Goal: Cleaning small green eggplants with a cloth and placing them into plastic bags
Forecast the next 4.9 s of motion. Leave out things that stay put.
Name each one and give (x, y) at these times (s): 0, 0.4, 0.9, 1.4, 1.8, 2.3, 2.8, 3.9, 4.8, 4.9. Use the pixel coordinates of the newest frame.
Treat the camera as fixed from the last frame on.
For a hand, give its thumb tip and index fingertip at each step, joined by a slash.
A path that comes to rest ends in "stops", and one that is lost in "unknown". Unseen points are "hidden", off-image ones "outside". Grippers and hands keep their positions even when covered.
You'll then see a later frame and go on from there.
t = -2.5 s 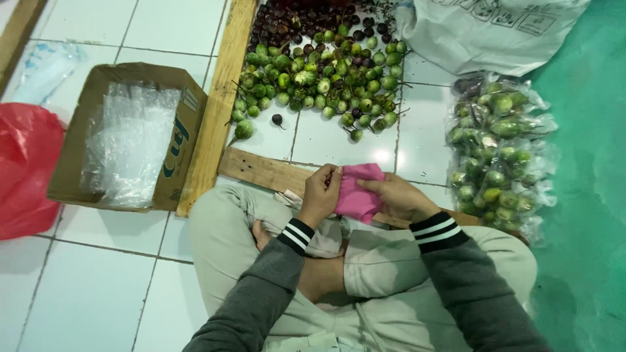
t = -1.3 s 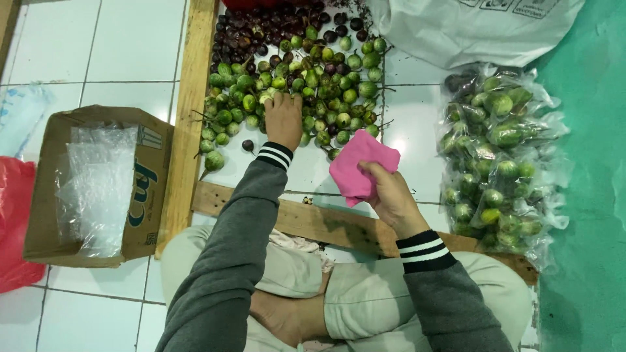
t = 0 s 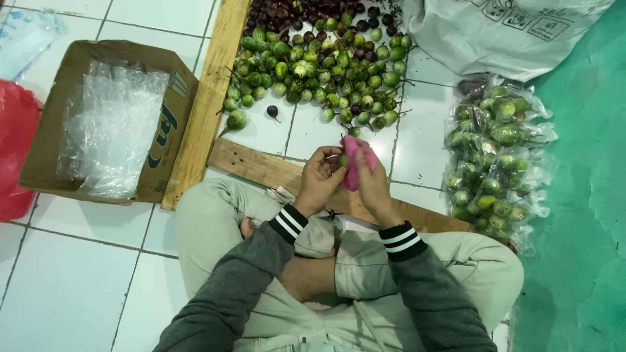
left hand: (348, 169)/(341, 152) (354, 173)/(346, 153) (349, 174)/(348, 156) (341, 165)/(338, 157) (337, 155)/(339, 153) (342, 160)/(341, 146) (348, 173)/(342, 137) (351, 172)/(353, 156) (346, 163)/(342, 154) (345, 162)/(345, 155)
right hand: (356, 149)/(349, 141) (359, 151)/(354, 151) (346, 165)/(345, 152) (342, 167)/(345, 145) (357, 158)/(362, 140) (356, 148)/(356, 136) (353, 150)/(352, 148) (351, 158)/(349, 154) (358, 152)/(363, 136) (331, 166)/(341, 143)

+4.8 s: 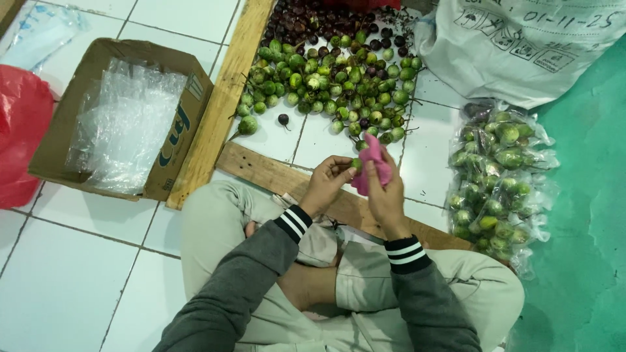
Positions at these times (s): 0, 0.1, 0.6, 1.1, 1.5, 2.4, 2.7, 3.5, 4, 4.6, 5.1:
pink cloth: (373, 163) (361, 167) (357, 180) (352, 167) (365, 164) (341, 179) (351, 176) (352, 176) (348, 179) (352, 174) (351, 167)
small pale green eggplant: (356, 163) (354, 164) (342, 166) (345, 165) (347, 165) (309, 160) hidden hidden hidden (268, 168) (268, 168)
left hand: (353, 170)/(350, 161) (353, 169)/(352, 163) (347, 172)/(338, 164) (346, 165)/(343, 164) (347, 163)/(345, 162) (316, 159)/(308, 152) (269, 164)/(261, 157) (276, 163)/(266, 165) (280, 153)/(269, 144) (331, 152)/(329, 143) (327, 110)/(337, 95)
right hand: (368, 159)/(373, 145) (341, 170)/(352, 149) (351, 179)/(356, 169) (341, 182)/(349, 159) (354, 177)/(362, 157) (334, 181)/(332, 166) (350, 174)/(349, 163) (348, 173)/(349, 164) (344, 174)/(345, 166) (348, 170)/(349, 163) (349, 162)/(347, 156)

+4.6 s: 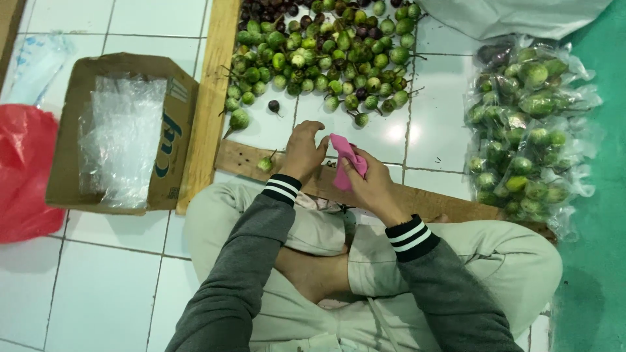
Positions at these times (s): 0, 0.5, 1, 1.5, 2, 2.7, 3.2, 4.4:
pink cloth: (346, 161) (343, 154) (343, 150) (369, 132) (355, 149) (359, 149) (358, 158) (362, 151)
dark green long-stemmed eggplant: hidden hidden (312, 78) (339, 108) (339, 151) stops
left hand: (326, 137)/(324, 128) (315, 92)/(324, 74) (318, 98)/(320, 78) (343, 117)/(334, 96) (332, 156)/(336, 143) (345, 158)/(342, 134) (347, 163)/(346, 145) (342, 158)/(345, 140)
right hand: (340, 158)/(343, 149) (339, 150)/(339, 142) (338, 148)/(339, 139) (365, 141)/(375, 111) (350, 158)/(345, 141) (360, 150)/(352, 145) (353, 147)/(340, 132) (352, 150)/(354, 130)

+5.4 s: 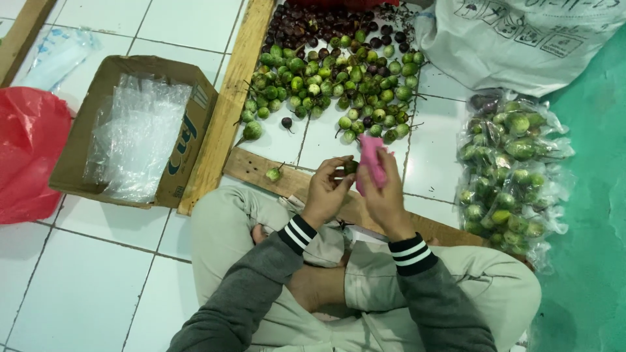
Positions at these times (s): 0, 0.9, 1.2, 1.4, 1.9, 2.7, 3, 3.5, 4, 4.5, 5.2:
pink cloth: (372, 162) (347, 191) (373, 173) (385, 155) (373, 163) (341, 175) (363, 177) (346, 172) (357, 163) (386, 168) (377, 175)
dark green long-stemmed eggplant: (350, 167) (341, 156) (352, 163) (350, 162) (361, 174) (343, 170) (337, 169) (344, 169) (351, 168) (359, 168) (323, 157)
left hand: (353, 176)/(351, 164) (340, 161)/(338, 150) (348, 166)/(349, 155) (346, 164)/(348, 151) (358, 179)/(356, 169) (331, 156)/(331, 167) (335, 157)/(338, 158) (334, 164)/(337, 165) (350, 167)/(352, 162) (353, 170)/(360, 163) (325, 160)/(323, 150)
right hand: (359, 168)/(363, 152) (333, 188)/(337, 192) (382, 159)/(382, 146) (387, 155)/(386, 136) (365, 154)/(363, 168) (334, 204)/(332, 178) (369, 167)/(360, 160) (338, 199)/(335, 170) (337, 178)/(348, 149) (386, 156)/(371, 158) (375, 158)/(372, 167)

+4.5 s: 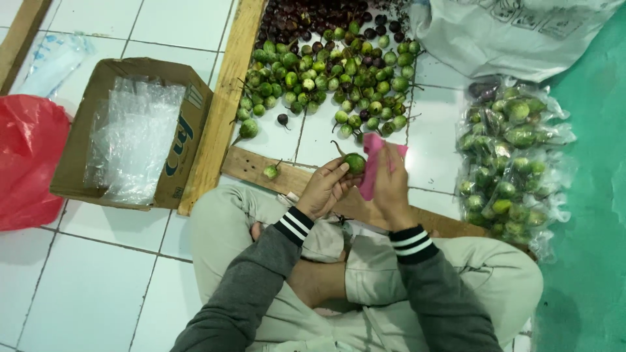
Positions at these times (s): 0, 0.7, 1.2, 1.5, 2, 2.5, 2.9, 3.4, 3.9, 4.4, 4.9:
pink cloth: (379, 162) (372, 170) (375, 175) (385, 177) (398, 164) (395, 167) (398, 162) (405, 164) (399, 161) (394, 155) (379, 170)
dark green long-stemmed eggplant: (354, 163) (318, 154) hidden hidden hidden hidden hidden hidden (255, 164) stops
left hand: (348, 166)/(355, 158) (320, 157)/(317, 147) (264, 169)/(255, 165) (267, 167)/(262, 166) (263, 165)/(254, 167) (261, 161)/(255, 160) (260, 156)/(245, 156) (288, 148)/(282, 139) (349, 140)/(343, 129) (353, 137)/(347, 130) (362, 175)/(363, 154)
right hand: (379, 151)/(365, 153) (369, 153)/(367, 162) (364, 161)/(368, 164) (378, 160)/(379, 158) (401, 157)/(406, 150) (399, 158)/(401, 152) (403, 160)/(408, 154) (407, 158)/(416, 156) (404, 154)/(408, 154) (403, 146)/(403, 144) (371, 154)/(368, 158)

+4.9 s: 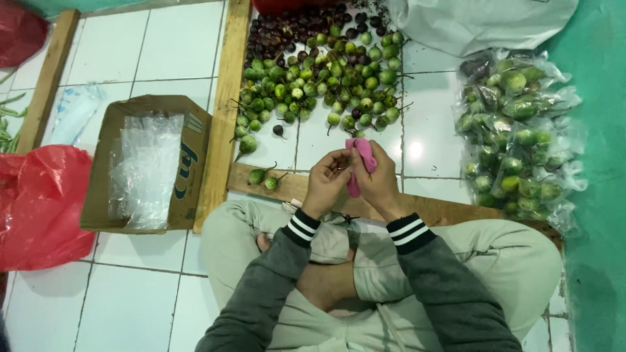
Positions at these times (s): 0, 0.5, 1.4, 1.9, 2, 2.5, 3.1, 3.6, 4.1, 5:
pink cloth: (360, 162) (347, 156) (360, 157) (351, 157) (352, 154) (345, 151) (349, 150) (358, 162) (366, 158) (340, 193)
small round green eggplant: hidden hidden (341, 152) hidden hidden hidden hidden (354, 155) (346, 157) hidden
left hand: (352, 170)/(350, 150) (340, 160)/(340, 149) (336, 153)/(336, 141) (335, 158)/(335, 143) (331, 155)/(332, 143) (335, 155)/(336, 142) (343, 158)/(343, 139) (353, 163)/(351, 143) (345, 159)/(344, 145) (258, 184)/(251, 179)
right hand: (348, 148)/(348, 152) (334, 155)/(342, 141) (354, 163)/(354, 156) (342, 160)/(341, 147) (342, 163)/(340, 154) (336, 156)/(340, 138) (342, 147)/(342, 140) (355, 134)/(345, 147) (355, 150)/(368, 152) (332, 189)/(343, 192)

